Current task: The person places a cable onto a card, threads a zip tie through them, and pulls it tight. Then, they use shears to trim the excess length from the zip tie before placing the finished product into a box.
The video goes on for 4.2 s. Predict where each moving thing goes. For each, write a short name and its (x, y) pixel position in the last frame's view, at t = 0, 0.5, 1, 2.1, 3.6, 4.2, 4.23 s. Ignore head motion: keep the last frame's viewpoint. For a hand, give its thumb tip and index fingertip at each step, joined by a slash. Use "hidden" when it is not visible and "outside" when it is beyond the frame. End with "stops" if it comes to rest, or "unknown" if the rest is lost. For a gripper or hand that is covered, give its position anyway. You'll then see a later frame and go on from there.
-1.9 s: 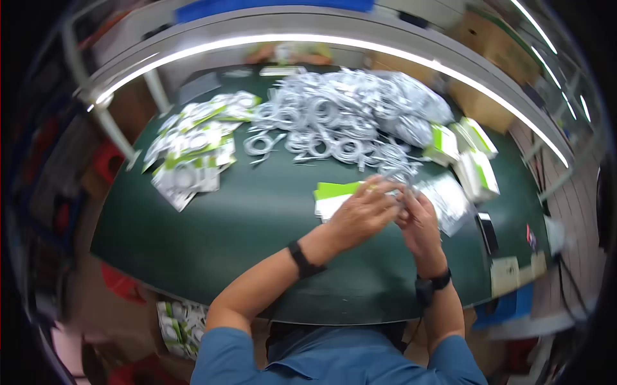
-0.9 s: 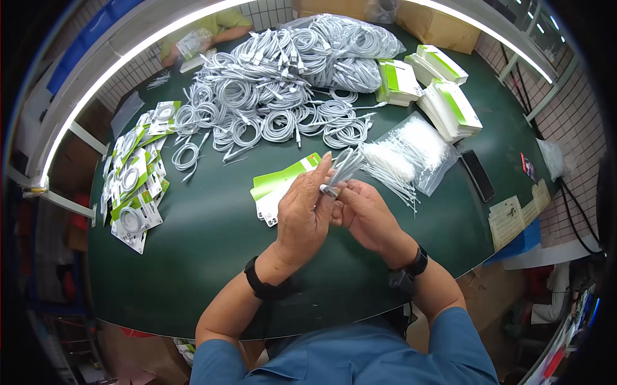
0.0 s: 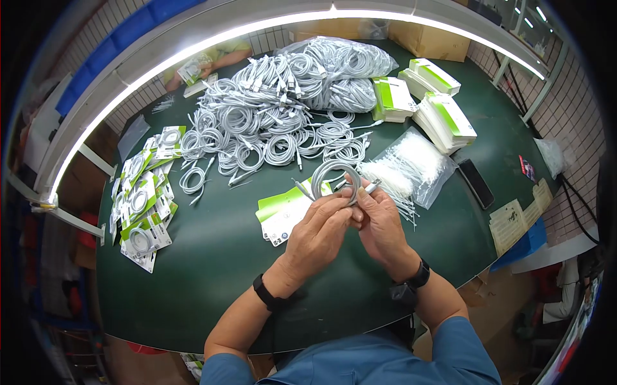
coiled white USB cable: (335, 182) (320, 190) (318, 199) (307, 217) (309, 222) (302, 229) (302, 229)
left hand: (345, 219)/(351, 209) (292, 199)/(313, 194) (283, 199)/(302, 183) (283, 198)/(302, 189) (298, 209)/(303, 200) (302, 225)/(301, 213) (302, 226)/(301, 212)
right hand: (361, 187)/(345, 179) (348, 186)/(333, 189) (336, 192)/(323, 200) (331, 205)/(315, 201) (324, 207)/(313, 220) (317, 218)/(315, 234) (319, 215)/(314, 231)

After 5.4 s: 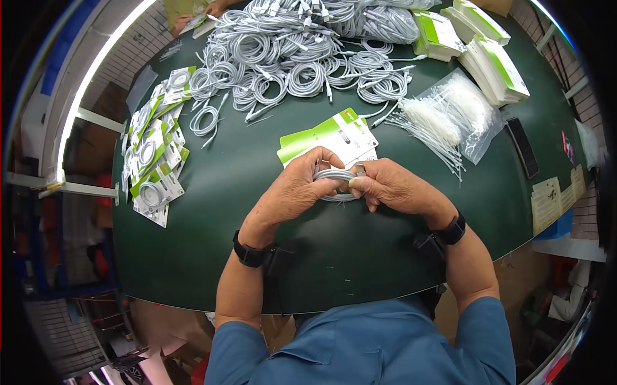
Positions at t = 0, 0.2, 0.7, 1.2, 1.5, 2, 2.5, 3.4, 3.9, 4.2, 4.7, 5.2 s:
coiled white USB cable: (336, 183) (340, 176) (352, 137) (351, 145) (345, 143) (347, 151) (360, 169) (367, 142) (385, 119) (386, 117) (396, 104) (349, 149)
green and white packaging card: (326, 141) (326, 141) (326, 141) (326, 141) (326, 141) (326, 141) (326, 141) (326, 141) (339, 145) (336, 148) (329, 117) (333, 200)
left hand: (339, 182)/(340, 167) (341, 177)/(335, 144) (382, 195)/(384, 140) (367, 184)/(380, 166) (361, 178)/(370, 168) (355, 189)/(371, 183) (348, 201)/(370, 196) (349, 177)/(350, 162) (330, 179)/(320, 129) (321, 179)/(320, 133) (297, 132)/(305, 121) (331, 208)/(335, 199)
right hand: (352, 179)/(357, 195) (357, 169)/(361, 186) (390, 133)/(377, 156) (379, 143)/(361, 119) (379, 149)/(362, 119) (369, 186)/(360, 167) (372, 203)/(365, 180) (380, 174)/(378, 161) (391, 145)/(393, 133) (393, 143)/(393, 129) (403, 129)/(404, 117) (365, 176)/(362, 171)

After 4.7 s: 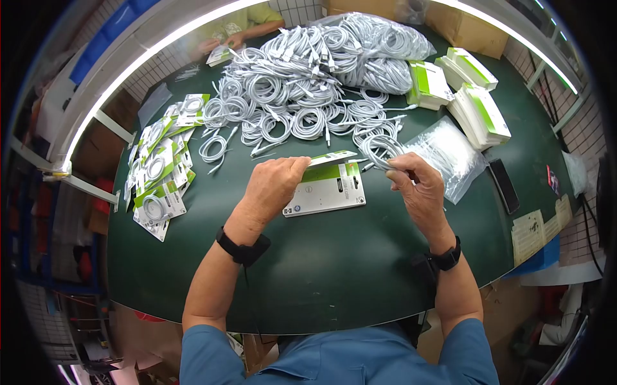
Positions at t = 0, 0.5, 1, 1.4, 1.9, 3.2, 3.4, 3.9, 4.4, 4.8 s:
coiled white USB cable: (382, 151) (340, 188) (353, 174) (319, 219) (348, 190) (344, 191) stops
green and white packaging card: (326, 160) (331, 224) (280, 255) (299, 257) (319, 219) (333, 196) (330, 197) (330, 198) (329, 201) (330, 195)
left hand: (297, 170)/(306, 161) (321, 238)/(325, 230) (331, 258)/(322, 253) (308, 242)/(329, 245) (320, 225)/(329, 217) (338, 218)/(350, 208) (341, 209)/(347, 203) (338, 198)/(340, 191) (338, 201)/(341, 197) (336, 198)/(339, 197)
right hand: (387, 172)/(388, 163) (352, 211)/(350, 206) (370, 198)/(366, 186) (337, 243)/(328, 245) (365, 217)/(363, 213) (352, 221)/(349, 210) (348, 224)/(347, 213) stops

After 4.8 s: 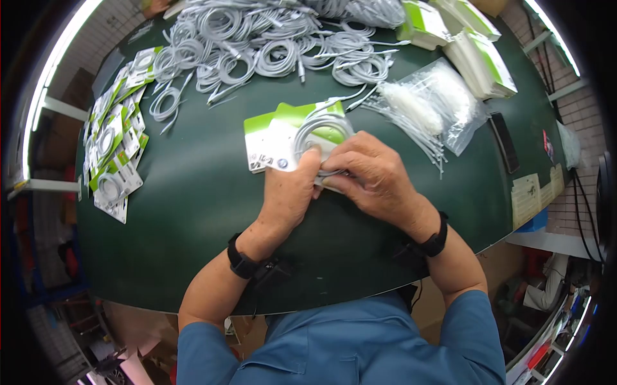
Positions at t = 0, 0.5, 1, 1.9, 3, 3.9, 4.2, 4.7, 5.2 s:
coiled white USB cable: (323, 141) (297, 127) (285, 121) (314, 151) (341, 188) (387, 244) (386, 241) (379, 236) (381, 239)
green and white packaging card: (308, 142) (302, 135) (296, 127) (311, 144) (326, 172) (357, 224) (355, 221) stops
white zip tie: hidden hidden hidden hidden hidden (400, 108) (416, 104) (436, 99) (427, 107)
left hand: (317, 146)/(320, 145) (290, 130)/(285, 119) (279, 125)/(274, 118) (301, 150)/(296, 138) (322, 182)/(321, 166) (336, 225)/(358, 204) (335, 223)/(356, 202) stops
right hand: (330, 182)/(330, 168) (390, 131)/(395, 121) (404, 125)/(410, 126) (419, 111)/(419, 112) (412, 105)/(412, 96) (401, 113)/(398, 106) (412, 105)/(412, 100) (429, 98)/(432, 91) (420, 105)/(422, 101)

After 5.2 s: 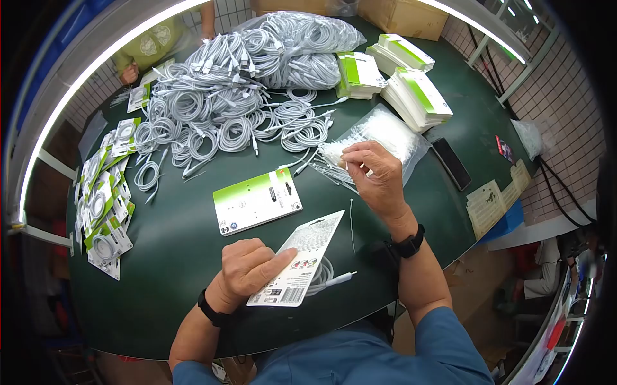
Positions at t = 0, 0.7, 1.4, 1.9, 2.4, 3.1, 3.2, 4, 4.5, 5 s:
coiled white USB cable: (323, 275) (324, 274) hidden hidden hidden hidden hidden (273, 182) (278, 185) (282, 182)
green and white packaging card: (299, 261) (298, 261) (312, 293) (313, 293) (313, 293) (315, 294) (314, 294) (276, 183) stops
white zip tie: (351, 162) (343, 172) (330, 259) (328, 254) (323, 252) (317, 267) (317, 264) (272, 228) (280, 225) (287, 219)
left hand: (287, 265)/(293, 249) (284, 264)/(293, 248) (296, 295)/(312, 282) (297, 296)/(313, 281) (298, 295)/(314, 280) (301, 292)/(316, 278) (303, 289)/(315, 276) (268, 190)/(263, 176) (275, 191)/(269, 183) (277, 194)/(275, 188)
right hand: (345, 162)/(345, 159) (334, 176)/(336, 172) (313, 259)/(312, 254) (308, 261)/(314, 252) (311, 254)/(309, 252) (312, 269)/(306, 268) (311, 269)/(305, 267) (290, 232)/(278, 229) (288, 224)/(289, 220) (289, 216)/(287, 214)

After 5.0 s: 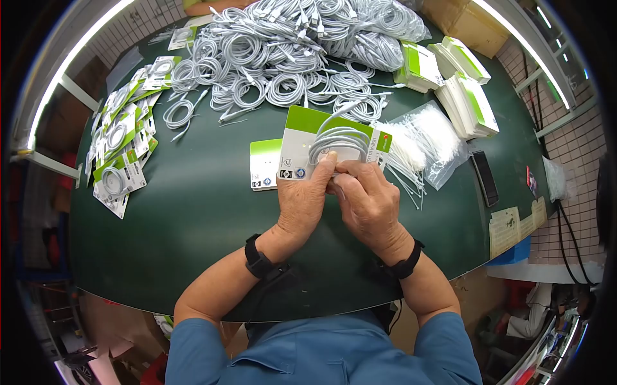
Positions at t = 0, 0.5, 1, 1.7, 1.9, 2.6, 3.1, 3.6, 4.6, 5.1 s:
coiled white USB cable: (340, 146) (339, 147) (344, 150) (341, 154) (340, 152) (339, 151) (338, 153) (350, 155) stops
green and white packaging card: (334, 147) (334, 153) (338, 153) (336, 148) (335, 147) (335, 146) (336, 149) (346, 157) (348, 153) (345, 149)
white zip tie: (337, 185) (344, 181) (344, 196) (342, 209) (342, 211) (337, 201) (338, 209) (360, 167) (352, 172) (345, 189)
left hand: (333, 156)/(329, 151) (332, 160)/(331, 153) (333, 160)/(331, 155) (329, 157)/(320, 137) (330, 155)/(323, 136) (331, 153)/(327, 140) (329, 155)/(325, 144) (343, 168)/(340, 154) (343, 164)/(342, 156) (342, 161)/(338, 151)
right hand: (339, 183)/(340, 180) (333, 187)/(343, 181) (343, 189)/(344, 183) (341, 203)/(343, 197) (338, 204)/(343, 198) (336, 213)/(341, 207) (335, 202)/(340, 196) (353, 178)/(364, 173) (356, 196)/(348, 177) (353, 199)/(350, 188)

